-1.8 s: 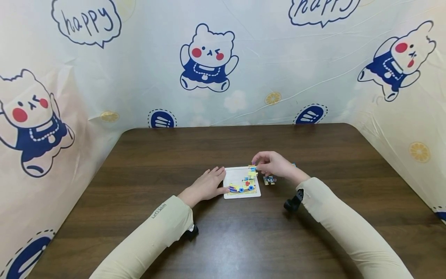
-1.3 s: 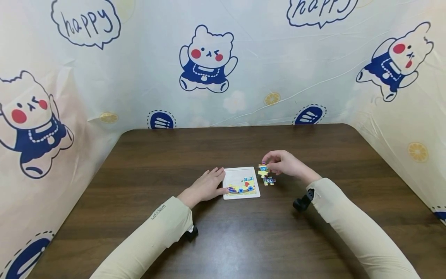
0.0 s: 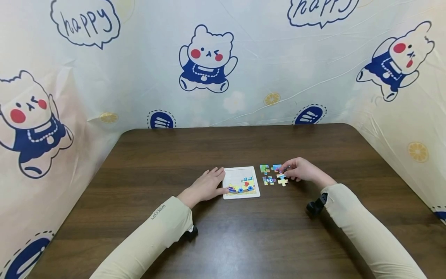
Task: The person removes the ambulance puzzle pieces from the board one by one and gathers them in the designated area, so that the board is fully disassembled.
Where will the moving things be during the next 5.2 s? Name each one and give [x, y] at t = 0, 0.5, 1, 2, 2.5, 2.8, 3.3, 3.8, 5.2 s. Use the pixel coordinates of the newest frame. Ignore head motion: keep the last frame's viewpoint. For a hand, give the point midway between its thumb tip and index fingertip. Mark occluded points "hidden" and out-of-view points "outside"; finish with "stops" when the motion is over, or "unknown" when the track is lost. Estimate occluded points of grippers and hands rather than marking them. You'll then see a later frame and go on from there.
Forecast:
right hand: [277, 173] [277, 173] [276, 171] [251, 171] [244, 177] [241, 180] [239, 182] [239, 184] [245, 177]

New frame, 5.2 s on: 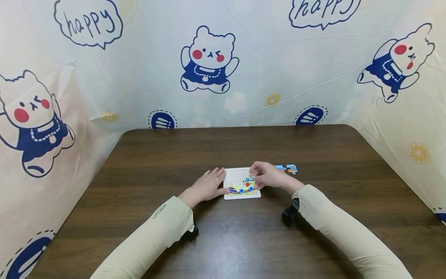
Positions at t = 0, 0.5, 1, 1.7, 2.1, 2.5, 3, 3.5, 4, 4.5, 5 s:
puzzle piece with red cross: [249, 182] [250, 182] [250, 181] [264, 175] [276, 172] [285, 174] [295, 179] stops
right hand: [246, 178] [246, 179] [247, 178] [262, 171] [273, 169] [283, 169] [292, 173] [292, 174] [291, 173] [276, 169] [248, 176]

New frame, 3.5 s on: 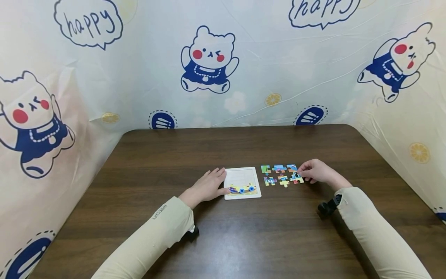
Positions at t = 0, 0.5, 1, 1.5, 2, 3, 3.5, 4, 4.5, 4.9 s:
yellow corner puzzle piece with purple stripes: [233, 190] [233, 190] [233, 190] [233, 190] [233, 190] [233, 189] [233, 188] [233, 188] [234, 187] [244, 181]
right hand: [292, 174] [292, 173] [276, 169] [248, 176] [233, 183] [230, 189] [230, 186] [230, 186] [231, 185] [242, 179]

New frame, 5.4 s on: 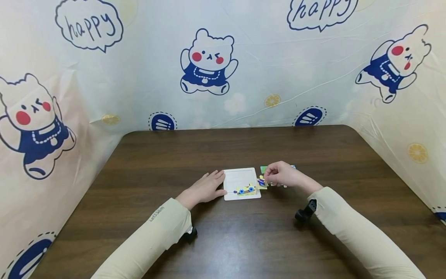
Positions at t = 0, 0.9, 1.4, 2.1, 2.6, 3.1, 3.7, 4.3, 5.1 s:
yellow corner puzzle piece with purple stripes: [261, 184] [272, 193] stops
right hand: [259, 181] [271, 190] [271, 189] [269, 188] [256, 181] [242, 184] [239, 190] stops

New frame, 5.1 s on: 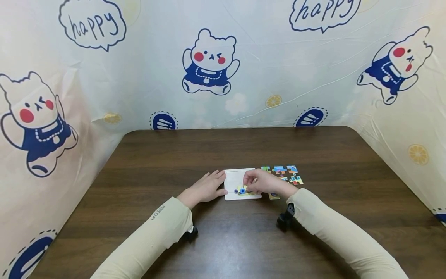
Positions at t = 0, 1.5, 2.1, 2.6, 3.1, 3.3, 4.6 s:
edge puzzle piece with blue wheel: [242, 191] [253, 184] [266, 184] [280, 187] [287, 192] stops
right hand: [240, 188] [251, 181] [265, 180] [279, 183] [285, 187] [285, 188] [277, 175]

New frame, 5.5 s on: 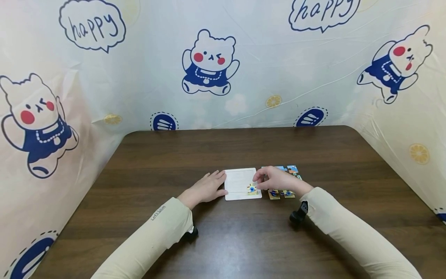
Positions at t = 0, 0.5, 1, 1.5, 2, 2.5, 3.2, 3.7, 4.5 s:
corner puzzle piece with blue wheel: [252, 189] [252, 189] [252, 189] [252, 188] [252, 188] [259, 184] [276, 180] [287, 181] [302, 191]
right hand: [249, 186] [247, 189] [247, 188] [248, 185] [248, 183] [256, 180] [273, 176] [285, 176] [298, 184]

